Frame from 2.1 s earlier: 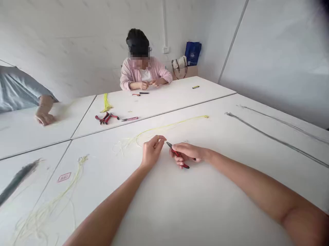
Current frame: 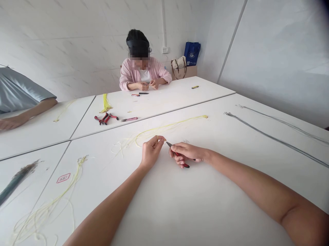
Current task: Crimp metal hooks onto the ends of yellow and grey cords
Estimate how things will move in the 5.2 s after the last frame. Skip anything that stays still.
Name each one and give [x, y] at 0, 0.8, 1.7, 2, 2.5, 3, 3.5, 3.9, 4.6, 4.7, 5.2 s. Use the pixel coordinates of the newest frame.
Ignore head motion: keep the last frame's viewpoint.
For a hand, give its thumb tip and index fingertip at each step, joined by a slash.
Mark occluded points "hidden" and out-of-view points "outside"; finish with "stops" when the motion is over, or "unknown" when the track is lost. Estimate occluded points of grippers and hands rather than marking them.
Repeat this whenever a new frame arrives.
red-handled needle-nose pliers: [176, 153] [176, 152] [179, 141] [179, 140] [180, 139] [179, 141] stops
left hand: [163, 139]/[164, 144] [163, 139]/[165, 142] [164, 139]/[165, 142] [169, 140]/[169, 144] [169, 143]/[169, 145] [169, 144]/[168, 148] [169, 145]/[169, 147] [170, 145]/[169, 148] [171, 146]/[171, 146] [171, 147]/[171, 146] [170, 146]/[170, 148]
right hand: [170, 147]/[173, 157] [168, 148]/[174, 156] [173, 141]/[175, 143] [171, 146]/[174, 145] [174, 143]/[176, 145] [172, 146]/[175, 145] [175, 143]/[177, 147] stops

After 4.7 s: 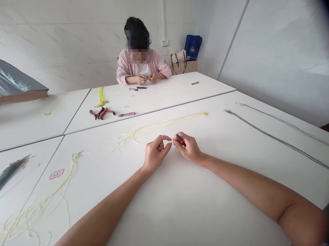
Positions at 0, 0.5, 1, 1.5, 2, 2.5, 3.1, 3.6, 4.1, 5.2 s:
red-handled needle-nose pliers: [180, 140] [179, 140] [179, 136] [184, 127] [197, 120] [178, 128] [136, 121] [134, 119] [151, 107] [209, 110]
thin yellow cord: [134, 138] [134, 138] [133, 138] [156, 130] [147, 130] [141, 135] [130, 134] [131, 137] [134, 134] [145, 128]
left hand: [169, 143]/[169, 143] [169, 143]/[168, 145] [167, 140]/[167, 138] [147, 134]/[152, 136] [135, 133]/[141, 135] [128, 134]/[135, 133] [119, 135]/[128, 134] [112, 135]/[122, 134] [113, 134]/[123, 134] [115, 140]/[119, 130]
right hand: [175, 141]/[176, 144] [174, 141]/[177, 144] [173, 139]/[176, 141] [180, 129]/[181, 131] [196, 124]/[196, 125] [174, 132]/[173, 133] [125, 115]/[125, 117] [129, 124]/[132, 120] [145, 114]/[149, 110] [205, 109]/[209, 107]

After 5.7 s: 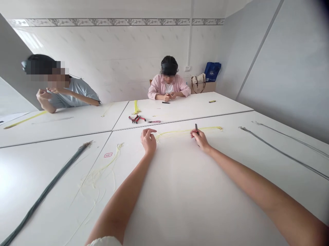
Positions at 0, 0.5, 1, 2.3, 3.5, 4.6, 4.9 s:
red-handled needle-nose pliers: [196, 130] [198, 130] [199, 130] [199, 129] [189, 132] [197, 129] [195, 131]
thin yellow cord: hidden hidden [110, 171] [95, 167] [139, 151] [132, 110] [146, 123]
left hand: [150, 136]/[157, 132] [129, 139]/[130, 139] [120, 147]/[120, 147] [112, 129]/[110, 133] [179, 140]/[179, 137] [129, 105]/[134, 100] [158, 123]/[160, 127]
right hand: [192, 132]/[192, 134] [193, 125]/[195, 130] [194, 127]/[196, 130] [194, 127]/[196, 130] [185, 134]/[188, 138] [194, 130]/[195, 133] [192, 132]/[193, 134]

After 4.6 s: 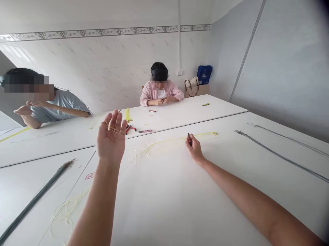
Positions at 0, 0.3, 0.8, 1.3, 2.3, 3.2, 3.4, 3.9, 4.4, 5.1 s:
red-handled needle-nose pliers: [190, 139] [188, 142] [183, 146] [181, 150] [183, 152] stops
thin yellow cord: [109, 127] [132, 138] [147, 139] [149, 149] [141, 150] stops
left hand: [105, 121]/[111, 115] [145, 137]/[149, 140] [147, 128]/[151, 129] [174, 151]/[176, 152] [172, 152]/[172, 155] stops
right hand: [186, 140]/[188, 143] [185, 143]/[186, 144] [182, 145]/[183, 147] [178, 151]/[179, 152] [184, 152]/[183, 153] [186, 153]/[186, 155] [186, 153]/[187, 156] [185, 153]/[187, 156] [182, 153]/[182, 153] [182, 154]/[184, 155]

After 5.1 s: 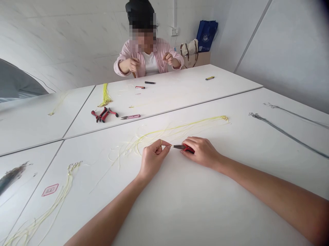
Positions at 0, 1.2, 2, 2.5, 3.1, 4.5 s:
left hand: [168, 146]/[169, 150] [169, 154]/[176, 156] [168, 148]/[168, 152] [168, 148]/[170, 151] [169, 148]/[171, 151] [167, 145]/[168, 149]

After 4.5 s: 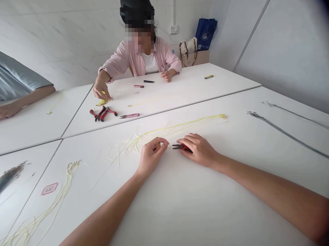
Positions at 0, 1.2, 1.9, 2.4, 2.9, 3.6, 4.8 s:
red-handled needle-nose pliers: [184, 147] [183, 150] [185, 146] [181, 164] [183, 146] [181, 148] [181, 150]
left hand: [166, 143]/[167, 148] [167, 146]/[168, 150] [166, 145]/[167, 149] [158, 140]/[161, 143] [163, 142]/[164, 145] stops
right hand: [181, 149]/[178, 146] [185, 150]/[185, 153] [184, 147]/[188, 151] [181, 160]/[182, 164] [182, 151]/[177, 148] [180, 151]/[177, 150] [182, 152]/[179, 153]

